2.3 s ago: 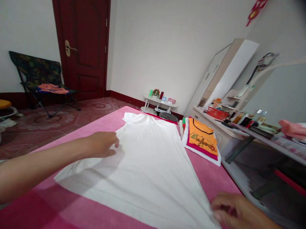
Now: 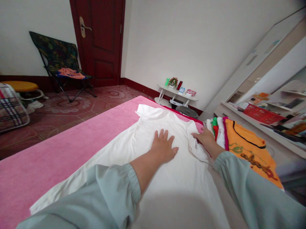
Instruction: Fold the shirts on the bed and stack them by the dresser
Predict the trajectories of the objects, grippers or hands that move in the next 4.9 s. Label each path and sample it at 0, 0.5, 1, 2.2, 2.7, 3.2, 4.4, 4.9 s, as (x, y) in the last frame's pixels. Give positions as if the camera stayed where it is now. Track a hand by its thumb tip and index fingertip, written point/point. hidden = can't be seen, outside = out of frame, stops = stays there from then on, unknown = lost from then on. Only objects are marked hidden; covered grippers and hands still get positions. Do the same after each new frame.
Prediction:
white T-shirt: (165, 170) (167, 170) (167, 168) (172, 162) (168, 157) hidden (171, 168) (168, 177)
right hand: (193, 133)/(199, 130) (219, 125)/(222, 118) (199, 140)/(207, 136) (193, 143)/(195, 140) (194, 124)/(196, 120) unknown

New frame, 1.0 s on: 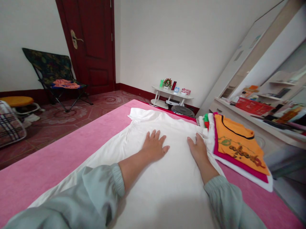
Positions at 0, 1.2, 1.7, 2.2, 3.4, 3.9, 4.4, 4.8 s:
white T-shirt: (160, 167) (164, 162) (163, 158) hidden (163, 163) (159, 166) stops
left hand: (170, 147)/(166, 137) (170, 131)/(165, 124) (170, 131)/(165, 124) (170, 131)/(165, 124) (167, 141)/(163, 133) (151, 145)/(145, 134) (151, 145)/(146, 133) unknown
right hand: (190, 137)/(198, 133) (184, 140)/(187, 137) (186, 122)/(188, 118) unknown

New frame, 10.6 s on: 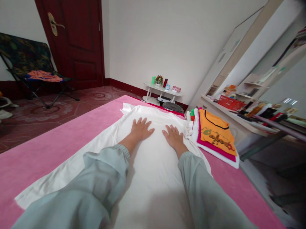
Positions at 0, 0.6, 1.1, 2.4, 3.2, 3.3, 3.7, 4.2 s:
white T-shirt: (154, 158) (154, 158) (154, 158) (161, 155) (166, 162) (163, 159) (167, 163) (166, 165)
left hand: (155, 129)/(151, 122) (145, 129)/(141, 121) (140, 140)/(137, 130) (176, 205)/(175, 180) unknown
right hand: (164, 131)/(167, 126) (172, 135)/(176, 130) (162, 144)/(166, 138) (177, 138)/(173, 137) (148, 149)/(145, 142) (144, 150)/(143, 142) (151, 152)/(148, 141) (153, 149)/(154, 138)

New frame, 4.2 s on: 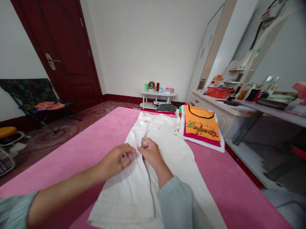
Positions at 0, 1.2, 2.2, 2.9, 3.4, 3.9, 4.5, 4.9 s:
white T-shirt: (160, 162) (155, 150) (150, 141) (159, 144) (155, 141) (157, 139) (158, 138) (154, 138)
left hand: (134, 159)/(137, 156) (139, 140)/(144, 136) (143, 139)/(142, 133) (143, 139)/(142, 133) (142, 139)/(142, 133) (144, 142)/(149, 136) (147, 148)/(150, 147) (143, 140)/(148, 136)
right hand: (139, 148)/(141, 139) (143, 155)/(142, 155) (140, 118)/(138, 119) (153, 117)/(154, 116) (151, 105)/(152, 103) (158, 117)/(161, 119) (168, 119)/(170, 119) (153, 116)/(153, 113)

